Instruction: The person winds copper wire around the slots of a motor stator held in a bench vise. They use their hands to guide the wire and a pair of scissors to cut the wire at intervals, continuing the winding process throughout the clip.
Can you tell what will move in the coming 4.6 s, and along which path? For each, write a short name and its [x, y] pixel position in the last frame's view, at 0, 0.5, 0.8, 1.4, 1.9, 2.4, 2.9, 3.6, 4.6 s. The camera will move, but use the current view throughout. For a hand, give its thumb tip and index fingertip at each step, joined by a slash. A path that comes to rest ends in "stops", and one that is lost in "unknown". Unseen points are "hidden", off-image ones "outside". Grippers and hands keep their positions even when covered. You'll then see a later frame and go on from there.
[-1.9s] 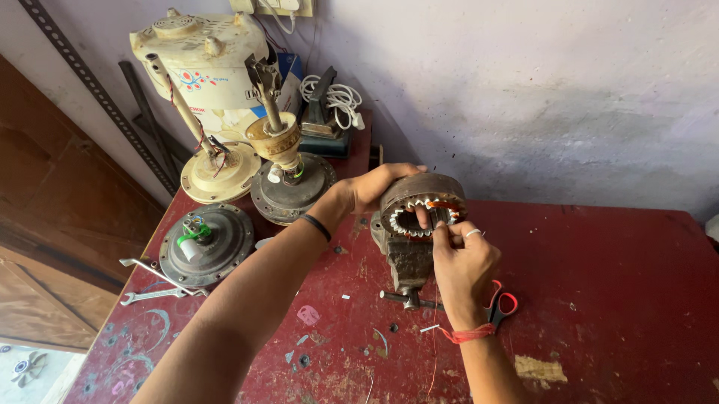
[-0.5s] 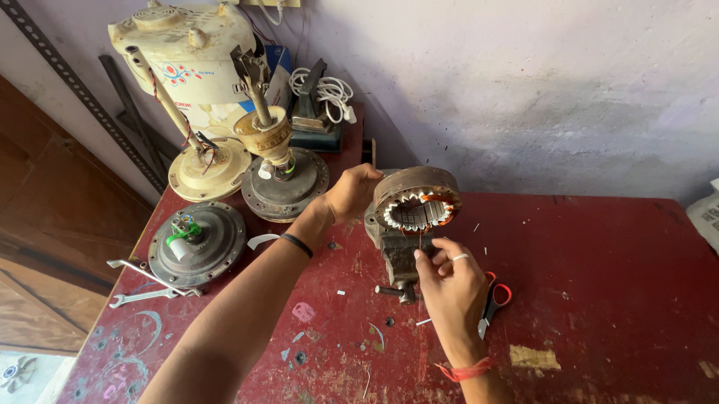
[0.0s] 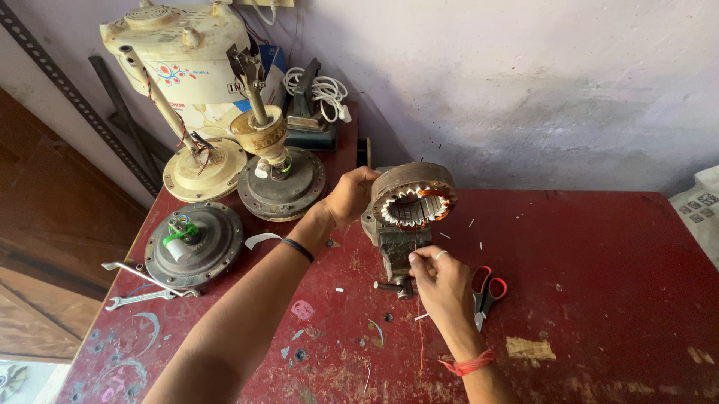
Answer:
thin copper wire strand: [418, 286] [433, 287] [434, 288] [438, 288] [436, 270] [436, 272] [440, 272] [439, 279] [436, 270]
left hand: [380, 175]/[403, 189] [365, 209]/[393, 197] [398, 233]/[398, 202] [411, 235]/[402, 185] [413, 235]/[407, 183] [411, 235]/[403, 182] stops
right hand: [414, 256]/[414, 256] [428, 236]/[429, 237] [428, 236]/[431, 240] [430, 230]/[433, 244] [426, 228]/[435, 179] [423, 228]/[417, 195] [428, 227]/[420, 197] [425, 227]/[421, 193] [429, 238]/[446, 222]

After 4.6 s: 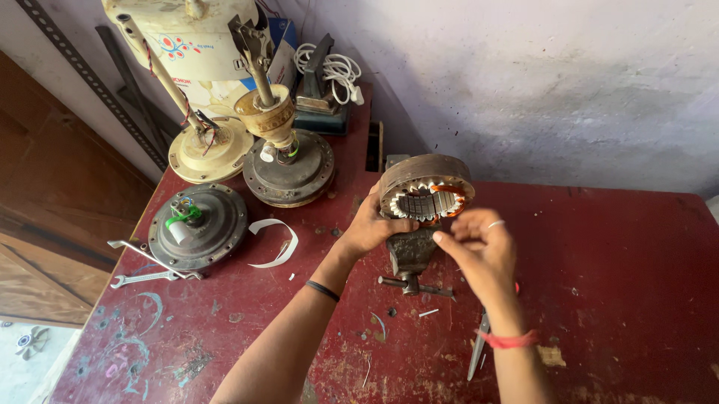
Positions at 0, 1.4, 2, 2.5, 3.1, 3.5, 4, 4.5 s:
thin copper wire strand: [443, 269] [447, 277] [442, 273] [430, 315] [436, 295] [437, 292] [438, 300] [429, 293]
right hand: [438, 236]/[457, 219] [432, 225]/[449, 198] [441, 251]/[446, 252] [439, 377]/[444, 379] [432, 222]/[440, 181] [435, 224]/[447, 178] [438, 240]/[447, 232] [432, 337]/[429, 331]

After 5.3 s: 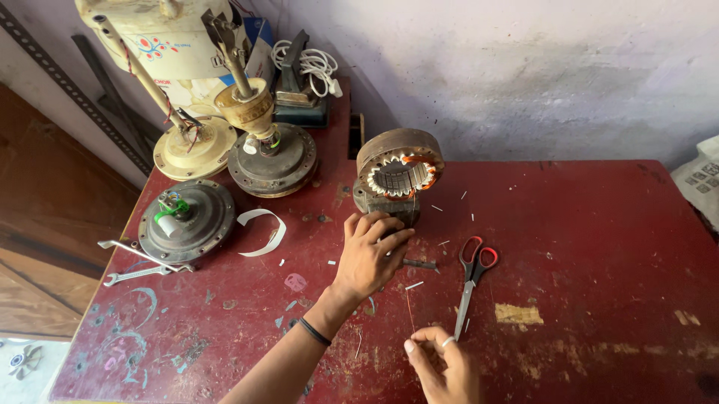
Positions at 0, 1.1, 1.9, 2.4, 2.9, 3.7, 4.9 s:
thin copper wire strand: [408, 301] [422, 280] [419, 260] [412, 265] [414, 270] [418, 262] [418, 263]
left hand: [406, 248]/[412, 231] [391, 202]/[380, 200] [356, 149]/[381, 158] [358, 179]/[390, 155] [398, 199]/[390, 158] [388, 203]/[387, 160] [396, 210]/[391, 158]
right hand: [411, 341]/[413, 342] [413, 181]/[420, 188] [412, 182]/[418, 184] [400, 199]/[406, 194] [403, 204]/[409, 199] [418, 194]/[421, 196] [417, 199]/[421, 209]

